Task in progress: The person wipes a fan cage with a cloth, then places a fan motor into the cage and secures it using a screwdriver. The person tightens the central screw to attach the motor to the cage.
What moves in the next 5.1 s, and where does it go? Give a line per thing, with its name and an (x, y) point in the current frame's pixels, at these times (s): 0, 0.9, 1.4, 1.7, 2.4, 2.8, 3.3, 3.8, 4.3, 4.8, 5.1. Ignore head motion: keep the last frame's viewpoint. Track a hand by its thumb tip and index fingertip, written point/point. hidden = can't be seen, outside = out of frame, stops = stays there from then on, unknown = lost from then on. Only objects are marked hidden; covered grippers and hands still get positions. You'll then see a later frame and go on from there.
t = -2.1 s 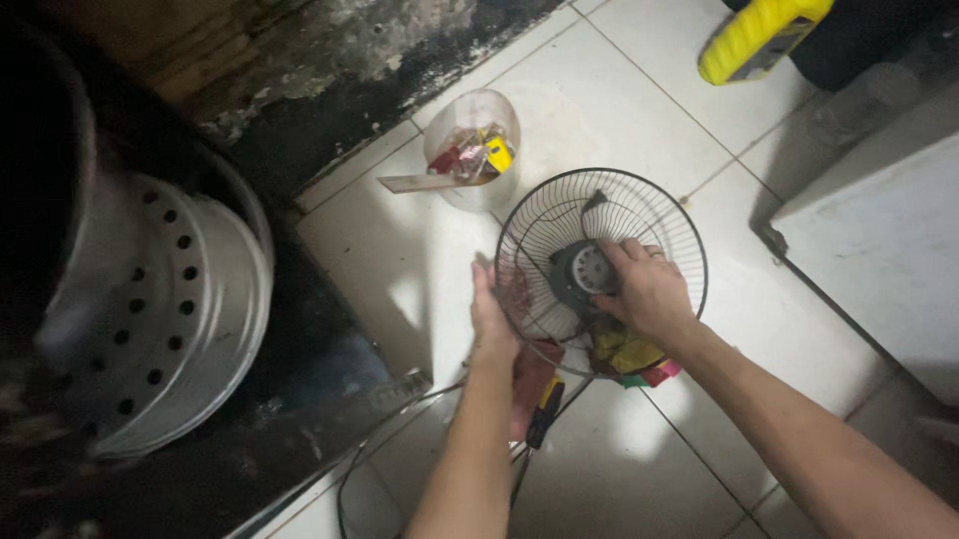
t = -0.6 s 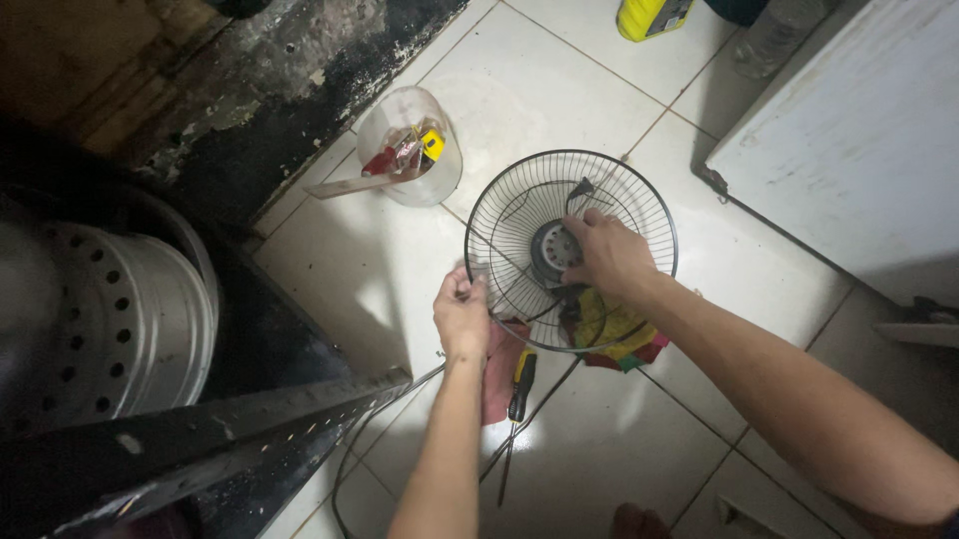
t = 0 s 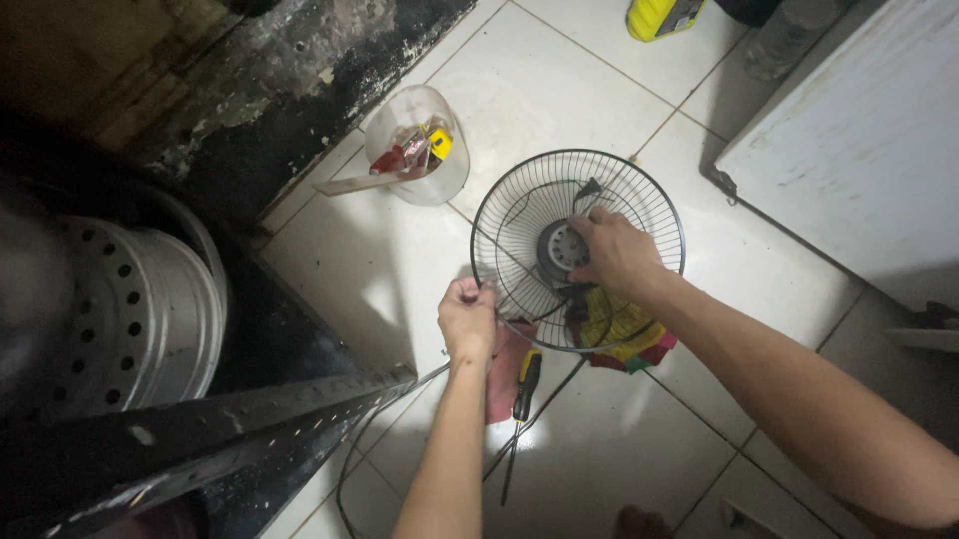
pink cloth: (505, 371) (503, 354) (509, 404) stops
left hand: (490, 280)/(482, 279) (508, 361)/(501, 341) (440, 331)/(436, 324) (451, 325)/(448, 317) (617, 407)/(605, 400) (620, 352)/(612, 351) (548, 248)/(558, 247) (544, 231)/(551, 223) (546, 237)/(553, 233) stops

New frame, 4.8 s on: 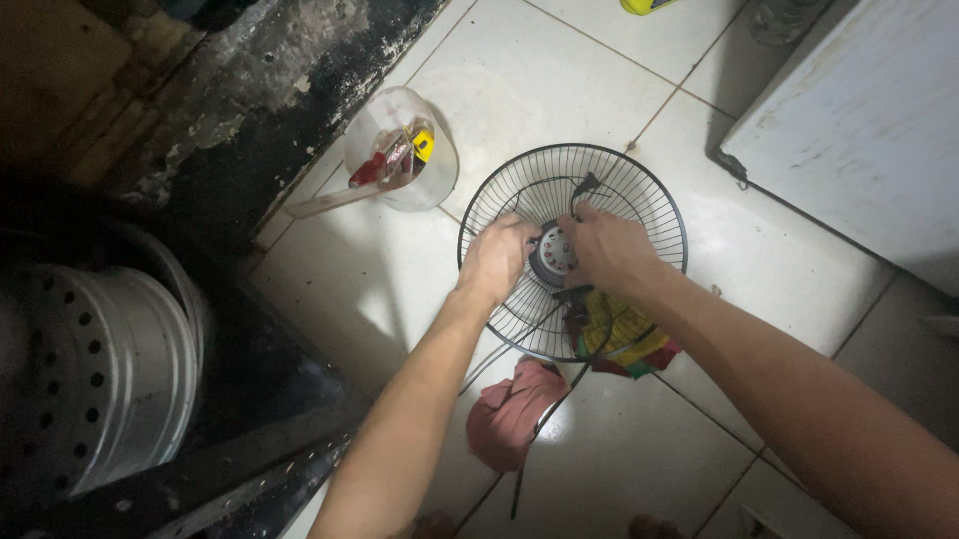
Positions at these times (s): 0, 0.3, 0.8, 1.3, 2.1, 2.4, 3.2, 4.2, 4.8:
yellow and black screwdriver: (517, 494) (517, 494) (517, 494) (517, 494) (523, 418) (524, 397) (482, 296) (489, 206) (466, 203)
pink cloth: (512, 415) (512, 415) (512, 415) (512, 415) (510, 401) (467, 409) (482, 425) stops
left hand: (539, 237)/(548, 226) (536, 233)/(542, 232) (537, 233)/(543, 231) (540, 234)/(546, 230) (540, 422)/(539, 413) (531, 392)/(505, 360) (506, 314)/(471, 279) (520, 217)/(484, 180) (501, 204)/(466, 174)
right hand: (571, 288)/(569, 227) (570, 289)/(569, 227) (572, 287)/(570, 229) (571, 288)/(567, 226) (569, 285)/(567, 227) (568, 287)/(567, 221) (569, 287)/(565, 219) (553, 278)/(543, 227) (542, 216)/(551, 213)

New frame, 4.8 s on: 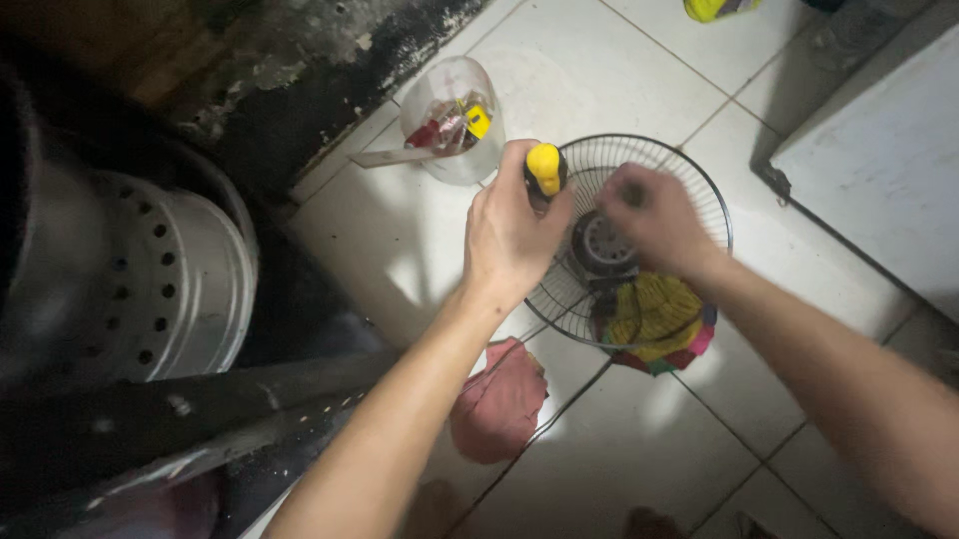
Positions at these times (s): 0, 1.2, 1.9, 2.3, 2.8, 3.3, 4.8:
yellow and black screwdriver: (544, 177) (467, 179) (535, 171) (531, 175) (528, 175) (524, 177) (584, 169)
left hand: (572, 185)/(542, 151) (493, 176)/(468, 164) (565, 181)/(526, 148) (561, 180)/(524, 155) (557, 183)/(522, 161) (552, 188)/(521, 171) (608, 189)/(575, 138)
right hand: (594, 205)/(602, 205) (600, 245)/(589, 218) (588, 249)/(583, 226) (587, 251)/(583, 226) (585, 250)/(582, 227) (587, 250)/(583, 227) (584, 222)/(577, 212)

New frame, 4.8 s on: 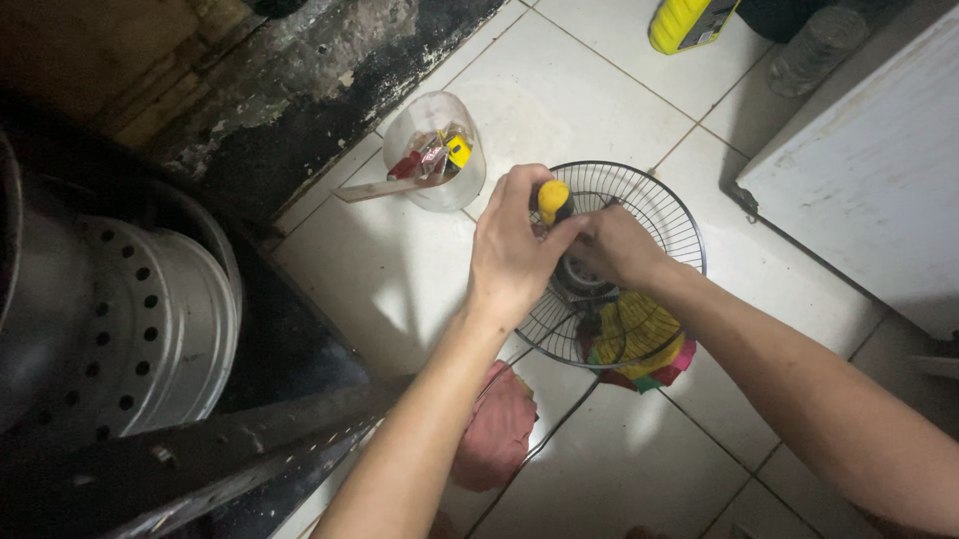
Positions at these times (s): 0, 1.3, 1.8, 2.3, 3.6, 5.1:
yellow and black screwdriver: (553, 205) (575, 202) (584, 190) (576, 186) (582, 184) (577, 178)
left hand: (581, 219)/(547, 173) (595, 210)/(580, 158) (602, 193)/(604, 154) (594, 188)/(587, 146) (599, 200)/(585, 147) (583, 182)/(582, 153)
right hand: (563, 247)/(556, 238) (568, 246)/(568, 247) (573, 251)/(568, 245) (572, 234)/(575, 224) (562, 242)/(556, 239) (561, 241)/(557, 192)

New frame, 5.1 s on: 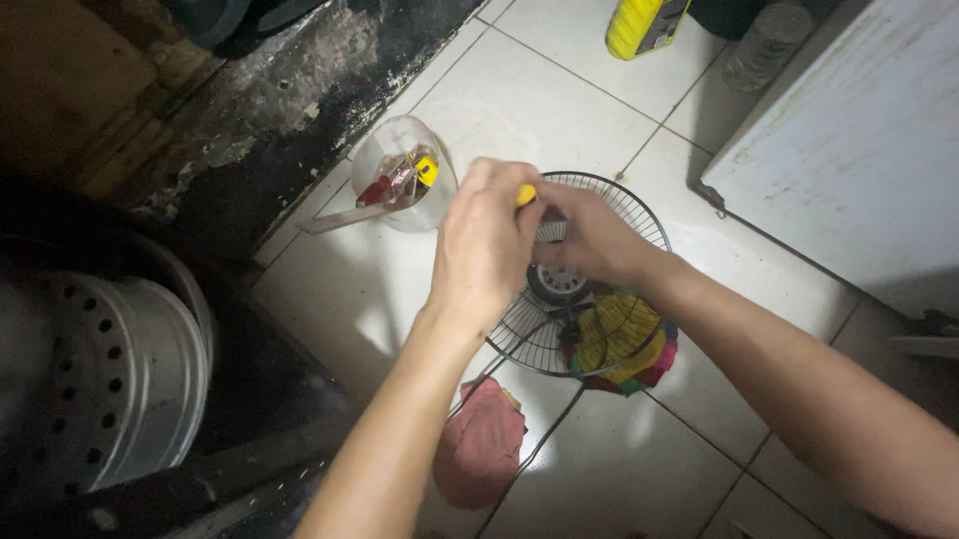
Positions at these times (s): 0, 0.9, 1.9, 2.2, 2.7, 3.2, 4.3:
yellow and black screwdriver: (526, 196) (531, 206) (599, 220) (576, 351) (558, 453) stops
left hand: (535, 199)/(532, 172) (536, 211)/(537, 187) (607, 270)/(586, 221) (591, 443)/(598, 421) (449, 376)/(444, 360) (446, 368)/(436, 369) (478, 373)/(483, 375)
right hand: (526, 255)/(517, 208) (560, 278)/(539, 235) (595, 273)/(559, 227) (593, 302)/(559, 237) (589, 304)/(561, 242) (585, 303)/(556, 241) (568, 312)/(558, 243)

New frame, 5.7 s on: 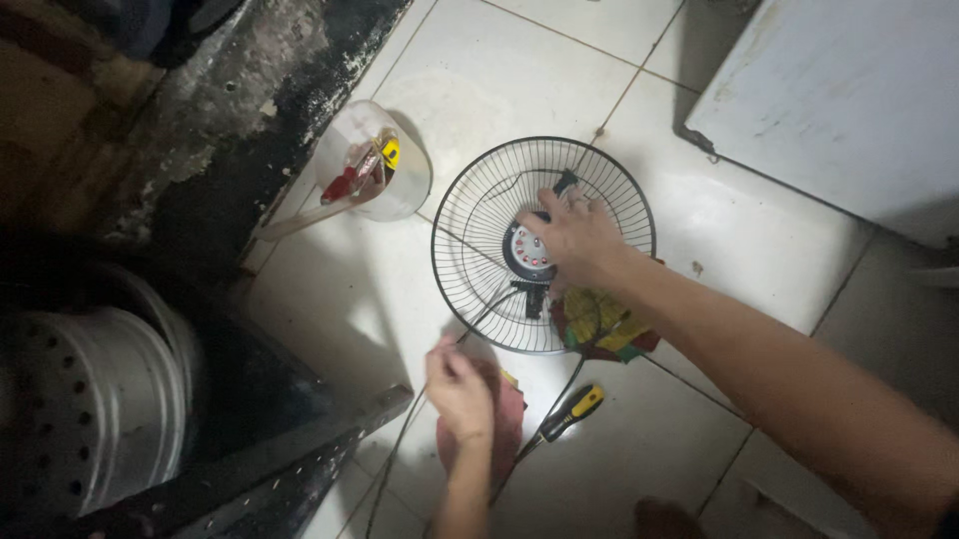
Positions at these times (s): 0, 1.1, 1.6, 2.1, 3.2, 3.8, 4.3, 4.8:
left hand: (450, 344)/(450, 331) (530, 284)/(529, 280) (531, 288)/(532, 285) (522, 288)/(527, 281) (538, 289)/(525, 284) stops

